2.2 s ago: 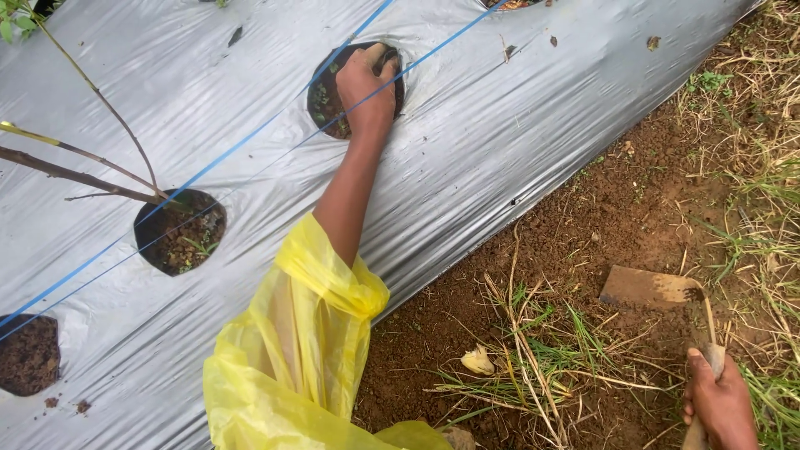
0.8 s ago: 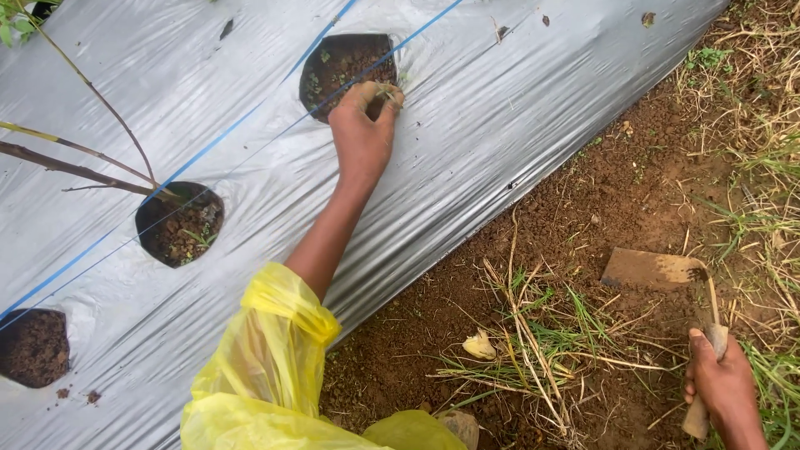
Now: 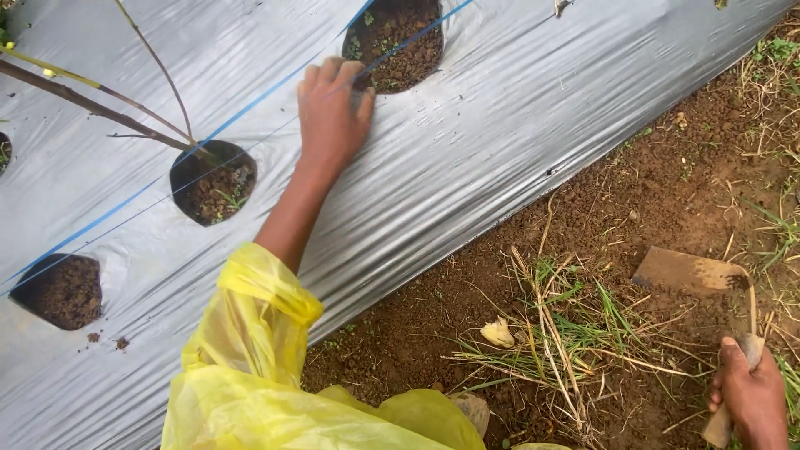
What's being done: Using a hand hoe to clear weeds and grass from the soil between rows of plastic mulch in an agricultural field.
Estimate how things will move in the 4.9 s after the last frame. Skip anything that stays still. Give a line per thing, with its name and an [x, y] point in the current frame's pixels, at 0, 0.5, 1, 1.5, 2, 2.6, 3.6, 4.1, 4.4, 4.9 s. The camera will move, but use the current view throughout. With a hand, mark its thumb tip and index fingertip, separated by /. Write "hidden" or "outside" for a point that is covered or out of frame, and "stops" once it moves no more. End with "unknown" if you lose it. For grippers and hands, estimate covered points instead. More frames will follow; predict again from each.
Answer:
small green weed sprig: [355, 50] [355, 50] [358, 49] hidden hidden [506, 165] hidden hidden hidden hidden
small weed with soil clump: hidden hidden hidden hidden hidden [371, 82] [388, 86] [440, 100] hidden hidden
left hand: [371, 93]/[365, 70] [347, 64]/[348, 50] [332, 58]/[341, 65] [349, 64]/[349, 75] [365, 69]/[361, 77] [496, 178]/[504, 159] [383, 84]/[388, 87] [438, 96]/[440, 97] [469, 161]/[477, 147] [329, 76]/[341, 86]

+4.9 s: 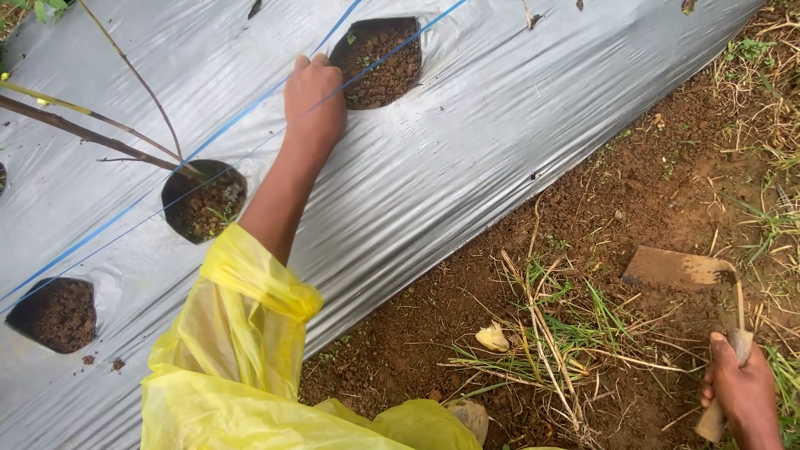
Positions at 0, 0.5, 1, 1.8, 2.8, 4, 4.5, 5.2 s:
hand hoe with wooden handle: [734, 289] [733, 287] [732, 289] [733, 290] [710, 265] outside outside outside
left hand: [317, 93]/[329, 101] [355, 87]/[355, 91] [450, 156]/[461, 140] [367, 98]/[369, 102] [574, 269]/[581, 266] outside outside outside
right hand: [716, 338]/[714, 347] [714, 337]/[713, 346] [712, 339]/[709, 341] [712, 341]/[710, 347] [691, 303]/[689, 304] outside outside outside

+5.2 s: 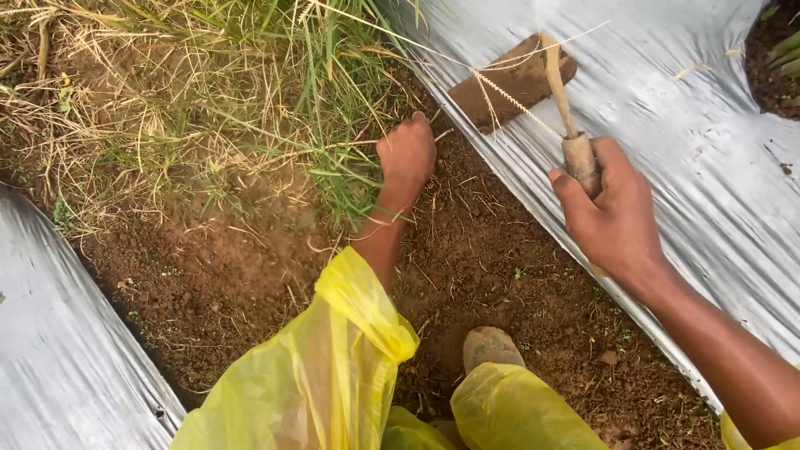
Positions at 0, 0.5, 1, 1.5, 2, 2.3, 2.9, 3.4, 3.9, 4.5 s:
hand hoe with wooden handle: [558, 94] [456, 87] [484, 81] [436, 123] [462, 151] [468, 127] [464, 118] [432, 125] [444, 160] [475, 211]
left hand: [419, 131]/[418, 134] [415, 154]/[419, 148] [425, 156]/[402, 155] [407, 175]/[412, 167] [402, 195]/[412, 190] [409, 209]/[421, 202] [400, 175]/[381, 168] [401, 191]/[396, 198] [423, 220]/[419, 225] [429, 246]/[439, 205]
right hand: [555, 173]/[572, 177] [473, 153]/[478, 147] [496, 146]/[502, 137] [448, 168]/[450, 165] [469, 202]/[470, 200] [463, 189]/[465, 187] [475, 175]/[478, 170] [446, 182]/[445, 178] [458, 210]/[460, 205] [472, 255]/[472, 249]

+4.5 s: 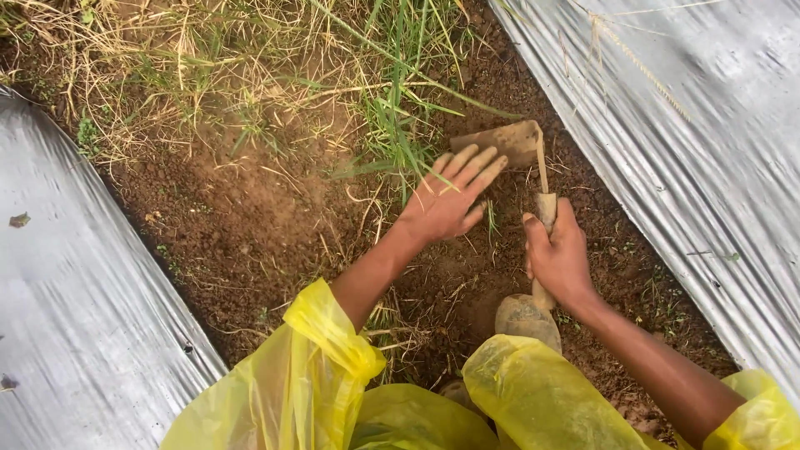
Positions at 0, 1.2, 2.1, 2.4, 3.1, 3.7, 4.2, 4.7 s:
hand hoe with wooden handle: [541, 167] [527, 170] [466, 110] [470, 109] [509, 89] [501, 134] [518, 130] [509, 133]
clump of long green grass: [400, 100] [377, 102] [381, 142] [382, 139] [386, 144] [385, 152] stops
left hand: [480, 204]/[497, 160] [423, 167]/[410, 140] [409, 189]/[408, 179] [404, 195]/[405, 188] [422, 200]/[412, 200] [420, 214]/[419, 213] [415, 221]/[418, 222] [423, 232]/[425, 231]
right hand: [532, 216]/[532, 210] [521, 226]/[521, 215] [472, 168]/[469, 154] [475, 161]/[474, 147] [491, 159]/[491, 143] [504, 195]/[501, 181] [511, 194]/[508, 181] [503, 195]/[499, 184]

